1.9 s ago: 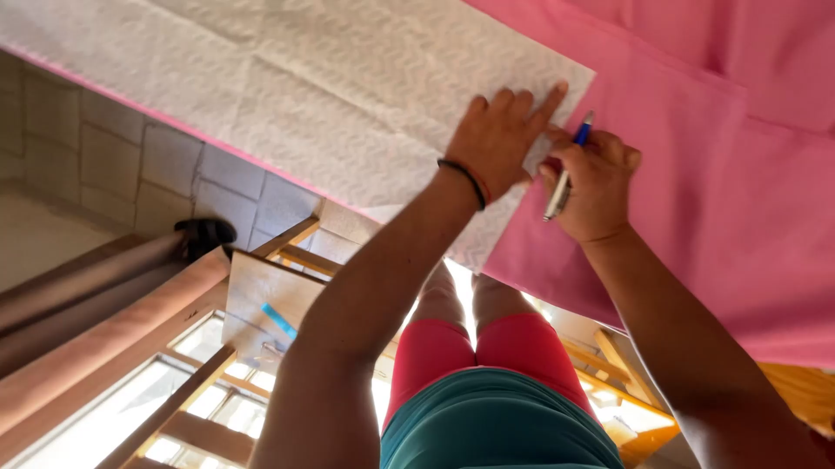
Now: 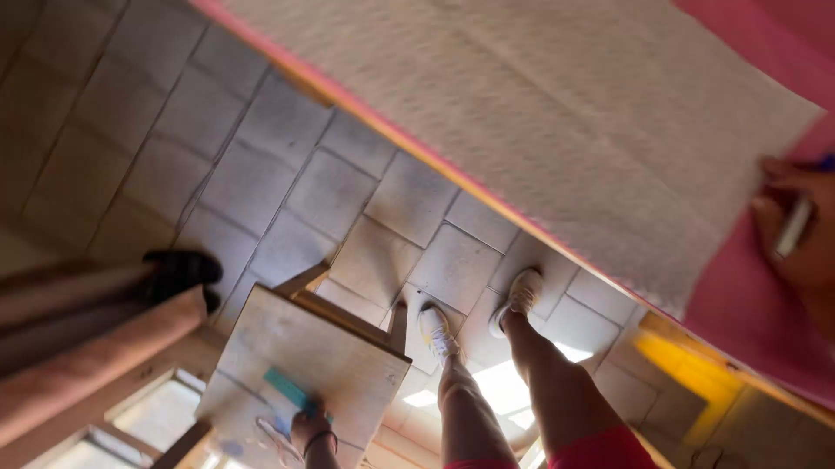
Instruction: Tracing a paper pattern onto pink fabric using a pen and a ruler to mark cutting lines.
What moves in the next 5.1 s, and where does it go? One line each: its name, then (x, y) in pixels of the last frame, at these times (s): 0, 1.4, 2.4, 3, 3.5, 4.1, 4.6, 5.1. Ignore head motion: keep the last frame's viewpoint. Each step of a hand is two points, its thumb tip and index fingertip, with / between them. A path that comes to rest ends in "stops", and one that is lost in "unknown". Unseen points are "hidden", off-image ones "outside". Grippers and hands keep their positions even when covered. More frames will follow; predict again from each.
blue and silver pen: (805, 208) (784, 193) (792, 193) outside outside (812, 202) (769, 256) outside
turquoise plastic ruler: (296, 395) (777, 150) (763, 161) (755, 162) (753, 163) (758, 162) (762, 160) (780, 158)
left hand: (320, 395)/(313, 409) (707, 208)/(745, 131) (723, 230)/(768, 144) (728, 229)/(768, 145) (719, 228)/(763, 144) (706, 229)/(763, 145) (708, 228)/(761, 145) (735, 225)/(759, 147)
right hand: (753, 201)/(772, 182) (761, 188)/(774, 185) (767, 190)/(794, 165) outside (834, 150)/outside (797, 175)/(808, 175) (753, 232)/(760, 231) outside

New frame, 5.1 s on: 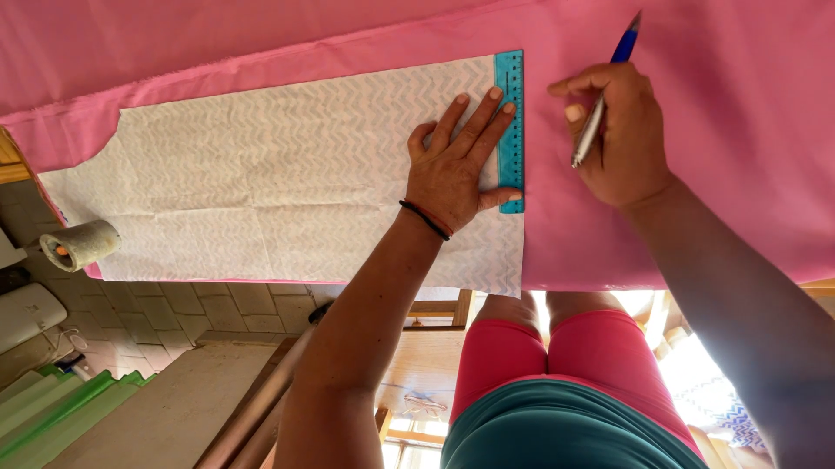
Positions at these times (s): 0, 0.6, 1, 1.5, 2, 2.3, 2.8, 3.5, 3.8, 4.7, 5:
blue and silver pen: (605, 91) (547, 167) (544, 169) (538, 237) (534, 262) (531, 261) (531, 255) stops
turquoise plastic ruler: (510, 132) (508, 131) (510, 130) (507, 195) (509, 218) stops
left hand: (527, 196)/(508, 110) (522, 221)/(506, 112) (498, 232)/(502, 104) (497, 233)/(500, 101) (493, 230)/(501, 132) (492, 229)/(501, 135) (494, 225)/(501, 133) (493, 227)/(500, 133) (494, 227)/(500, 133) (494, 225)/(499, 134) (492, 219)/(509, 160)
right hand: (570, 105)/(569, 92) (511, 188)/(522, 166) (502, 199)/(527, 174) (506, 250)/(512, 213) (505, 272)/(514, 257) (506, 272)/(515, 262) (506, 268)/(519, 260) stops

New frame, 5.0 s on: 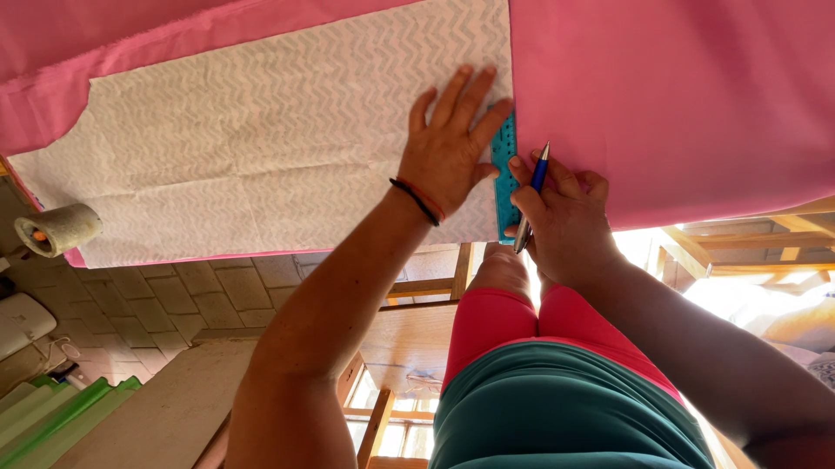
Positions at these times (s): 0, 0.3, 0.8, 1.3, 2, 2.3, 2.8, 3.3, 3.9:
blue and silver pen: (532, 198) (534, 195) (535, 195) (539, 193) (544, 191) (544, 189) (545, 190) (567, 174) (561, 167)
left hand: (490, 173)/(507, 104) (503, 170)/(508, 133) (516, 221)/(506, 134) (512, 226)/(507, 134) (507, 225)/(507, 134) (510, 230)/(505, 136) stops
right hand: (509, 221)/(524, 204) (504, 227)/(523, 204) (505, 228)/(523, 202) (509, 231)/(524, 197) (509, 235)/(525, 194) (514, 234)/(523, 194) (513, 235)/(525, 196) (547, 163)/(544, 139) (546, 163)/(545, 147)

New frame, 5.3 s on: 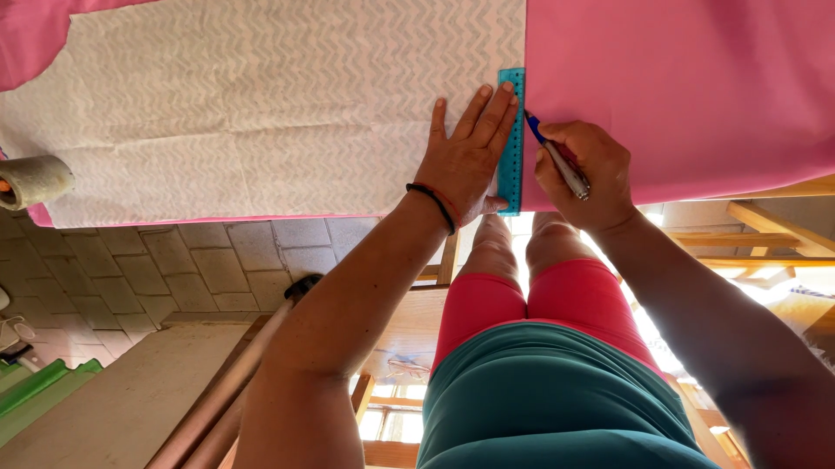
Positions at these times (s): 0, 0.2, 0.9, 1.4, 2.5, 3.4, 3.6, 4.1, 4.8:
blue and silver pen: (556, 155) (556, 184) (556, 281) (552, 246) (557, 261) (518, 184) (507, 184) (494, 80) (194, 90)
turquoise plastic ruler: (511, 141) (512, 139) (511, 139) (512, 138) (513, 139) (506, 142) (497, 135) (468, 72) (184, 82)
left hand: (502, 208)/(516, 102) (504, 209)/(516, 100) (505, 209)/(516, 100) (505, 209)/(516, 101) (503, 210)/(516, 101) (486, 152)/(502, 92) (440, 146)/(466, 74) (485, 150)/(498, 145) (570, 167)/(580, 149)
right hand: (543, 151)/(544, 133) (544, 181)/(544, 161) (536, 276)/(537, 257) (540, 244)/(541, 226) (547, 252)/(544, 237) (482, 212)/(499, 172) (486, 201)/(488, 174) (485, 120)/(458, 81) (199, 98)/(181, 99)

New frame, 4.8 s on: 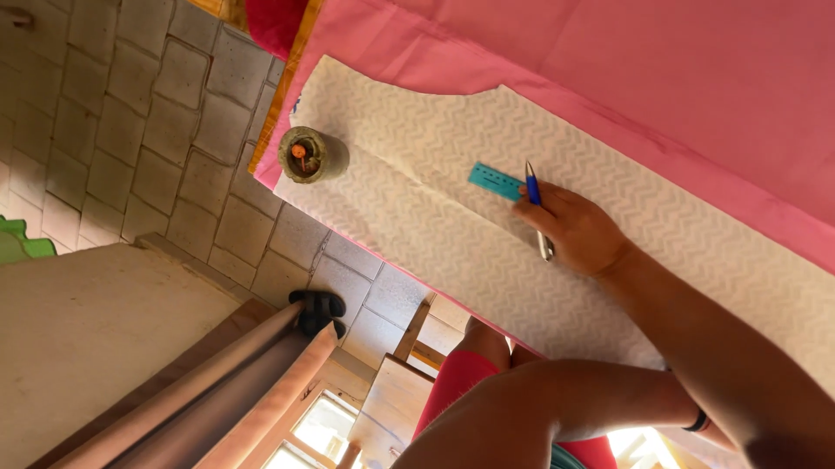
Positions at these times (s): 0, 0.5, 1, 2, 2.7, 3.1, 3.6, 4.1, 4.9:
blue and silver pen: (538, 210) (529, 191) (529, 205) (523, 225) (481, 177) (356, 105) (349, 101) (337, 93) (343, 98)
turquoise plastic ruler: (527, 193) (522, 173) (527, 183) (532, 203) (519, 187) stops
left hand: outside (555, 333)/(575, 322) (413, 204)/(415, 166) (341, 129)/(369, 145) (300, 105)/(322, 100) (310, 122)/(326, 102) (310, 122)/(322, 94) (309, 116)/(322, 94) (305, 117)/(322, 83)
right hand: (533, 216)/(518, 207) (535, 199)/(506, 183) (527, 206)/(503, 195) (519, 230)/(507, 217) (465, 164)/(474, 162) (338, 88)/(351, 82) (333, 85)/(344, 82) (322, 77)/(332, 69) (329, 82)/(339, 74)

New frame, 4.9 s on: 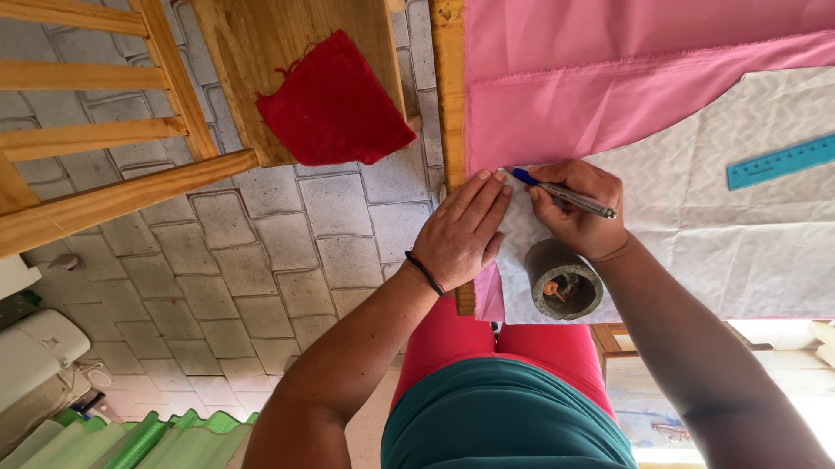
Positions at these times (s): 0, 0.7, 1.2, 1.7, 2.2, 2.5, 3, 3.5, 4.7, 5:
blue and silver pen: (560, 191) (575, 192) (604, 193) (590, 192) (590, 193) (597, 193) (607, 191) (634, 193) (650, 188) (672, 183)
right hand: (529, 184)/(535, 169) (546, 185)/(556, 174) (565, 181)/(573, 172) (559, 180)/(567, 168) (562, 182)/(568, 168) (567, 182)/(574, 168) (572, 182)/(582, 168) (592, 179)/(601, 170) (610, 174)/(618, 165) (632, 169)/(638, 161)

